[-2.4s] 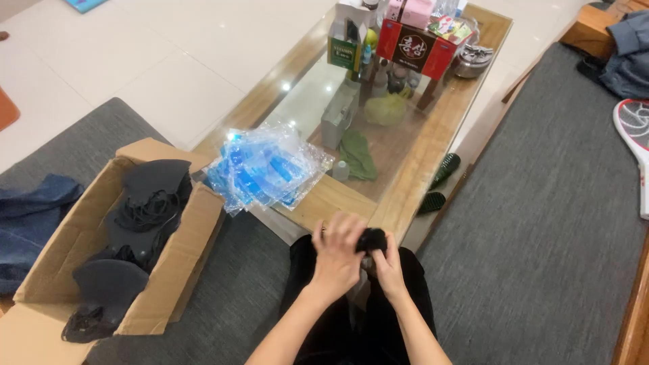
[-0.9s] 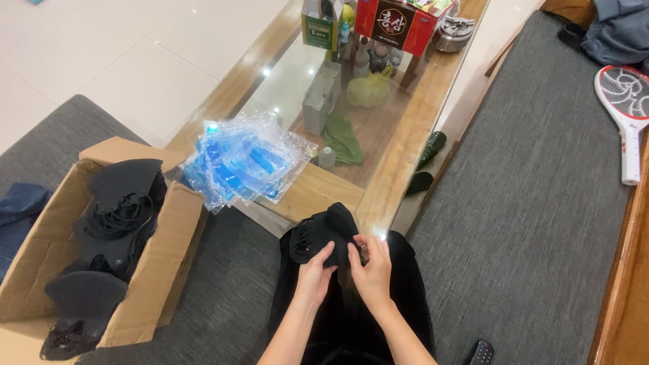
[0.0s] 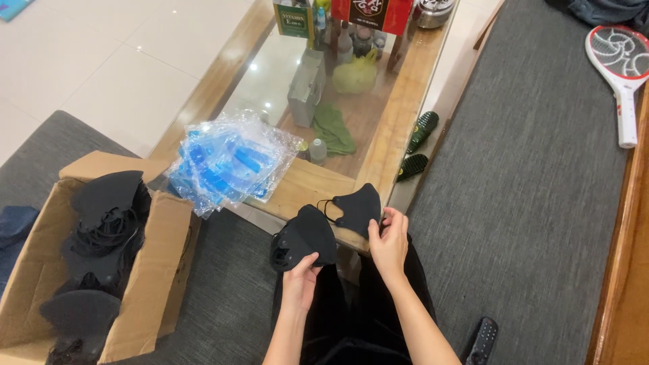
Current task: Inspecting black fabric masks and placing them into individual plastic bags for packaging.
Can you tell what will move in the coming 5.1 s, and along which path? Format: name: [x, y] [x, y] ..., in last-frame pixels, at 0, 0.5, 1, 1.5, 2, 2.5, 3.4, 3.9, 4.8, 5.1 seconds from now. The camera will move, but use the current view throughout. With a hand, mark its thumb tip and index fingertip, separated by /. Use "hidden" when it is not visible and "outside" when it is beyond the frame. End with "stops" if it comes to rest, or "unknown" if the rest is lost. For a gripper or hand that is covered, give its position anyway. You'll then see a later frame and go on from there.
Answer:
stack of black fabric masks: [304, 240] [304, 239] [309, 239] [309, 244] [306, 243] [305, 244] [302, 230] [297, 229] [272, 238] [279, 229]
black fabric mask: hidden hidden hidden hidden hidden [355, 207] [358, 209] [358, 209] [338, 205] [344, 210]
left hand: [316, 254]/[306, 238] [314, 253]/[305, 233] [319, 251]/[310, 232] [327, 253]/[318, 234] [327, 255]/[318, 235] [317, 258]/[310, 238] [311, 245]/[299, 224] [307, 248]/[302, 227] [283, 253]/[278, 231] [290, 243]/[283, 220]
right hand: [374, 222]/[383, 213] [360, 232]/[367, 214] [362, 231]/[365, 212] [341, 243]/[343, 220] [338, 250]/[340, 243] [368, 219]/[370, 225] [413, 247]/[414, 237] [408, 289]/[402, 277] [347, 216]/[365, 198] [349, 224]/[368, 211]

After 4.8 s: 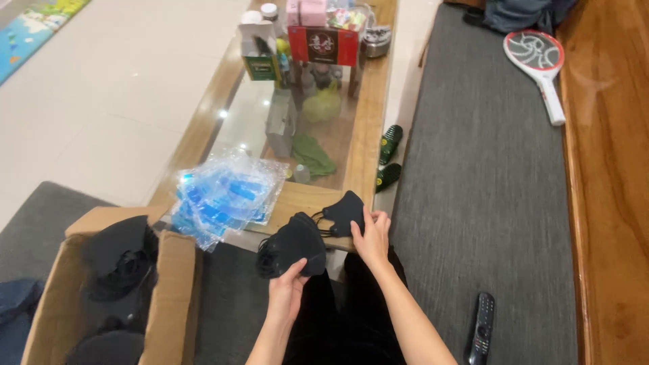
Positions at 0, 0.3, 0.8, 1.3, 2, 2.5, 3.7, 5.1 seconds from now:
stack of black fabric masks: [292, 248] [297, 239] [314, 238] [313, 241] [292, 246] [300, 250] [308, 249] [303, 238]
left hand: [305, 259]/[295, 243] [309, 249]/[299, 232] [326, 247]/[317, 230] [330, 250]/[319, 234] [303, 253]/[292, 239] [311, 258]/[297, 243] [322, 258]/[309, 240] [319, 246]/[311, 231]
right hand: [353, 222]/[365, 205] [355, 230]/[369, 216] [358, 229]/[357, 217] [340, 245]/[341, 227] [360, 226]/[362, 225] [363, 232]/[377, 222] [344, 242]/[340, 234] [331, 245]/[329, 244]

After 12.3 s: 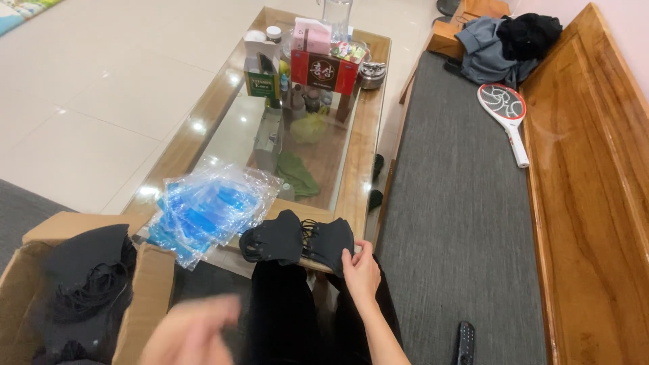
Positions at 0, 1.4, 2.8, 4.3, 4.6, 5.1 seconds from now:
stack of black fabric masks: [273, 239] [272, 241] [295, 290] [283, 300] [265, 295] [278, 293]
black fabric mask: hidden hidden hidden [315, 266] [328, 246] [321, 245]
right hand: [346, 252]/[353, 248] [314, 240]/[317, 231] [299, 268]/[298, 266] [333, 272]/[337, 269] [344, 249]/[347, 250] [325, 251]/[331, 233]

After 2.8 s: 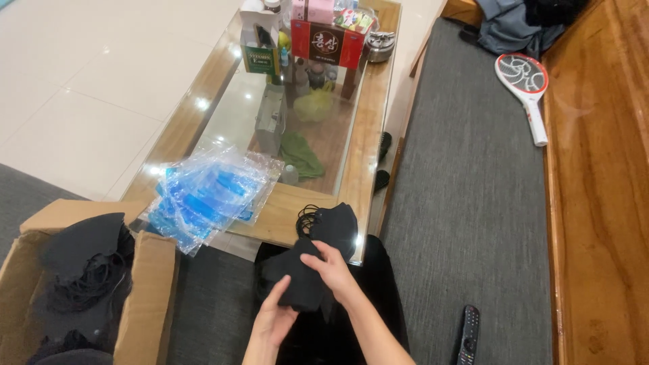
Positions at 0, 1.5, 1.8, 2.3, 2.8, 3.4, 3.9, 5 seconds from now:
stack of black fabric masks: [297, 277] [284, 286] [266, 281] [280, 279] [290, 272] [289, 276] [288, 276] [278, 275]
black fabric mask: hidden [315, 257] [330, 233] [323, 231] [330, 234] [330, 234] [330, 234] hidden
left hand: [289, 277]/[297, 267] [303, 292]/[294, 276] [282, 289]/[277, 285] [295, 289]/[291, 280] [304, 279]/[302, 267] [305, 282]/[299, 266] [306, 283]/[300, 268] [296, 285]/[292, 277]
right hand: [301, 255]/[300, 252] [336, 259]/[340, 256] [348, 234]/[351, 235] [328, 236]/[334, 217] [334, 236]/[334, 218] [317, 277]/[319, 255] [313, 280]/[316, 271] [341, 244]/[355, 228]

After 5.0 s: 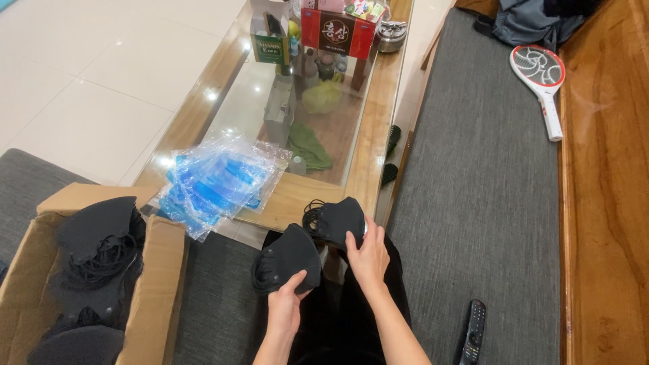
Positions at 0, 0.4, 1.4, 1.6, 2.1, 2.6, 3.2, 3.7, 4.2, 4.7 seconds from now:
stack of black fabric masks: [287, 262] [295, 260] [304, 263] [304, 265] [304, 262] [294, 262] [300, 263] [290, 264] [284, 259] [290, 258]
black fabric mask: hidden hidden hidden hidden hidden hidden hidden [316, 243] [339, 223] [339, 223]
left hand: [304, 272]/[301, 264] [312, 273]/[305, 258] [319, 270]/[308, 253] [319, 271]/[308, 254] [317, 270]/[305, 251] [314, 268]/[304, 252] [314, 270]/[303, 254] [299, 264]/[293, 252] [291, 263]/[290, 255] [304, 267]/[294, 251]
right hand: [350, 233]/[364, 217] [345, 236]/[355, 220] [335, 238]/[331, 221] [330, 242]/[326, 230] [326, 251]/[327, 229] [323, 256]/[320, 243] [326, 259]/[332, 256] [336, 253]/[335, 252] [355, 241]/[363, 228] [354, 241]/[361, 229]

